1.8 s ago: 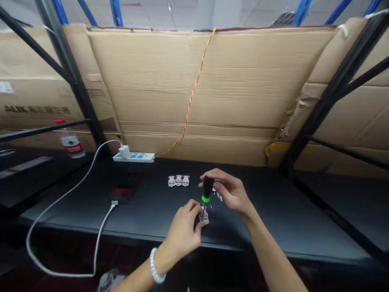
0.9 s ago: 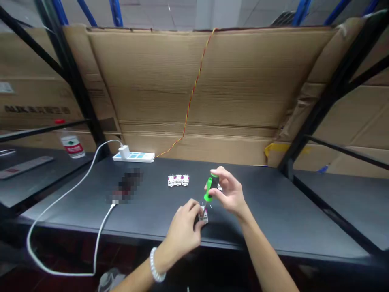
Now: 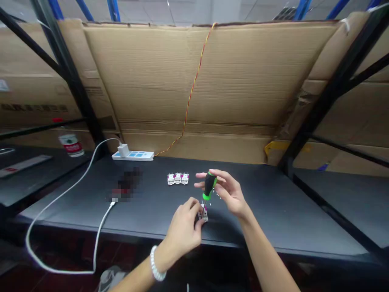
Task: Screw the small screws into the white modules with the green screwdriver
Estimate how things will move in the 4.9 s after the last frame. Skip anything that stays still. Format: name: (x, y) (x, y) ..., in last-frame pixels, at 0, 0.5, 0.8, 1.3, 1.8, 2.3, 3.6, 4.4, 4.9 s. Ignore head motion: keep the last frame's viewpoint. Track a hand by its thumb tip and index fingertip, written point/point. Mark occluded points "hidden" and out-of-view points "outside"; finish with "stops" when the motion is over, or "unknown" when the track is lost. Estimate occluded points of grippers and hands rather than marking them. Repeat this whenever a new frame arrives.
green and black screwdriver: (208, 189) (208, 191) (208, 189) (211, 193) (215, 193) (214, 193) (211, 193) (214, 193) (218, 192)
right hand: (215, 187)/(209, 173) (218, 186)/(208, 175) (210, 190)/(212, 172) (217, 191)/(211, 176) (212, 193)/(215, 178) (222, 193)/(216, 176) (207, 195)/(212, 179) (218, 191)/(220, 180) (225, 190)/(230, 180)

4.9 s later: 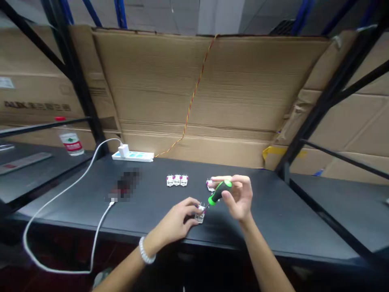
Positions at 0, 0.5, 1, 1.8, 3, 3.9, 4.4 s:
green and black screwdriver: (218, 194) (213, 192) (210, 194) (211, 194) (214, 197) (217, 197) (246, 190)
right hand: (224, 192)/(229, 182) (218, 193)/(218, 178) (214, 197)/(214, 179) (205, 195)/(211, 181) (216, 197)/(218, 183) (216, 196)/(220, 184) (257, 180)/(263, 172)

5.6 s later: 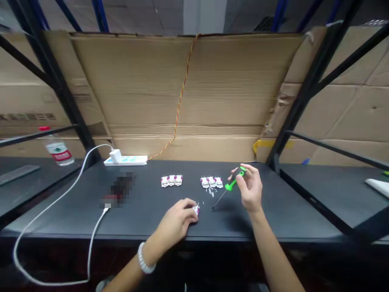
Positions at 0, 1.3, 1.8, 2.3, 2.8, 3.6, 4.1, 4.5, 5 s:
green and black screwdriver: (231, 185) (235, 186) (235, 186) (235, 186) (235, 186) (234, 186) (229, 188) (216, 188) (216, 188)
left hand: (193, 216)/(198, 224) (205, 200)/(203, 204) (201, 199)/(202, 205) (189, 196)/(191, 202) (192, 209)/(195, 216) (193, 210)/(196, 216) (193, 212)/(198, 213) (193, 216)/(198, 204) (193, 216)/(197, 203)
right hand: (237, 175)/(241, 167) (242, 176)/(246, 168) (242, 176)/(246, 168) (242, 176)/(247, 169) (242, 177)/(246, 169) (241, 177)/(246, 169) (237, 179)/(241, 170) (223, 184)/(228, 172) (222, 183)/(227, 172)

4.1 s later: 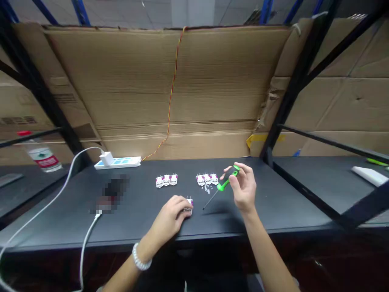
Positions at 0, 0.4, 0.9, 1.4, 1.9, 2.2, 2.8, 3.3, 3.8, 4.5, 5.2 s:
green and black screwdriver: (223, 185) (210, 186) (210, 185) (210, 186) (210, 187) (211, 186) (208, 190) (197, 187) (196, 184) stops
left hand: (189, 211)/(194, 212) (189, 215)/(194, 202) (189, 215)/(193, 202) (189, 215)/(193, 202) (192, 213)/(194, 216) (192, 213)/(193, 216) (193, 214)/(194, 216) (192, 215)/(194, 211) stops
right hand: (230, 175)/(235, 166) (217, 181)/(222, 169) (216, 180)/(220, 169) (216, 181)/(220, 169) (216, 181)/(221, 169) (217, 181)/(221, 169) (211, 189)/(217, 175) (203, 185)/(201, 173) (200, 179)/(198, 170) (204, 177)/(197, 166) (199, 180)/(201, 166)

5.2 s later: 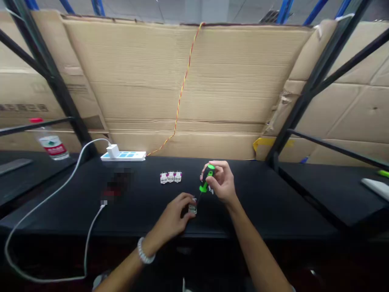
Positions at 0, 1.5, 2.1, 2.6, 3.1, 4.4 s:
right hand: (207, 179)/(209, 165) (205, 181)/(204, 163) (216, 178)/(212, 165) (214, 177)/(210, 165) (215, 178)/(209, 164) (208, 183)/(208, 166)

